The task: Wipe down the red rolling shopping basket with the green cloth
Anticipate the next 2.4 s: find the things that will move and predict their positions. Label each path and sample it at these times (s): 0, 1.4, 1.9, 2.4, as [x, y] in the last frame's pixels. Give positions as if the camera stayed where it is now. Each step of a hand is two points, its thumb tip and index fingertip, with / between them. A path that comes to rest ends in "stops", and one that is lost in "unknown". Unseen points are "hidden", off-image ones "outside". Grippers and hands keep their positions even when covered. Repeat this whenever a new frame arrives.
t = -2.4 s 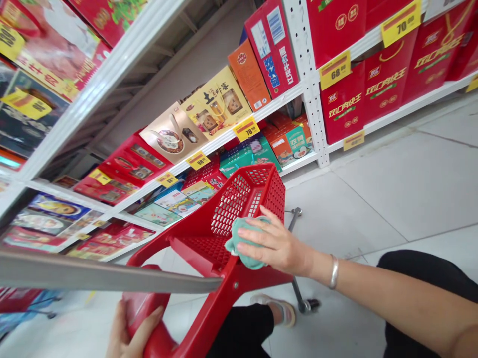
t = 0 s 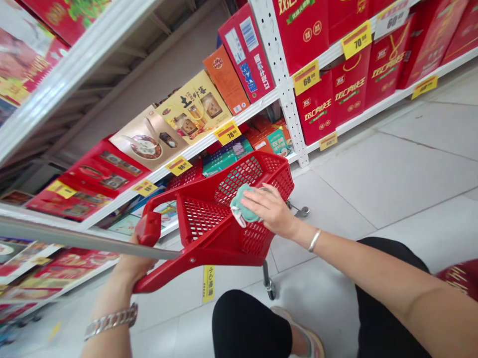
green cloth: [245, 205] [279, 175] [220, 221] [226, 232]
right hand: [256, 207]/[238, 204] [288, 179]/[275, 171] [230, 225]/[214, 222] [230, 241]/[220, 240]

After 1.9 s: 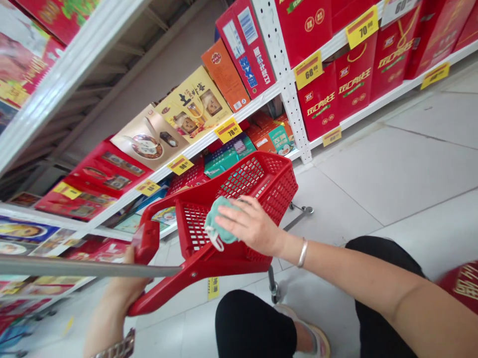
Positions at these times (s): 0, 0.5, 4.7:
green cloth: [222, 221] [228, 231] [244, 199]
right hand: [232, 224]/[216, 222] [233, 240]/[222, 240] [256, 202]/[238, 198]

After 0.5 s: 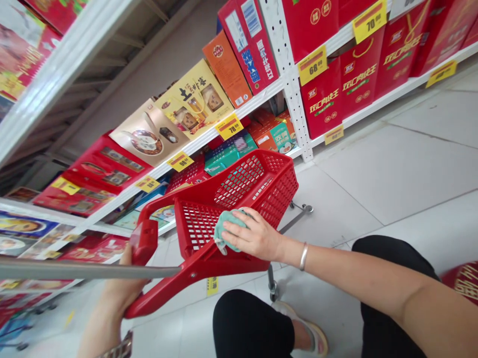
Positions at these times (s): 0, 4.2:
green cloth: [229, 229] [245, 197]
right hand: [233, 238]/[223, 237] [257, 200]/[240, 196]

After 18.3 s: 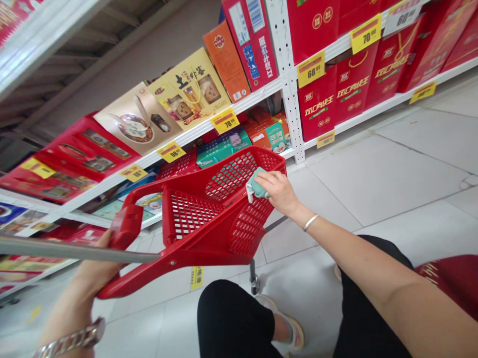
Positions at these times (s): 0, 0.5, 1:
green cloth: [257, 184] [245, 197] [258, 183]
right hand: [263, 186]/[251, 181] [249, 200]/[237, 197] [266, 186]/[253, 180]

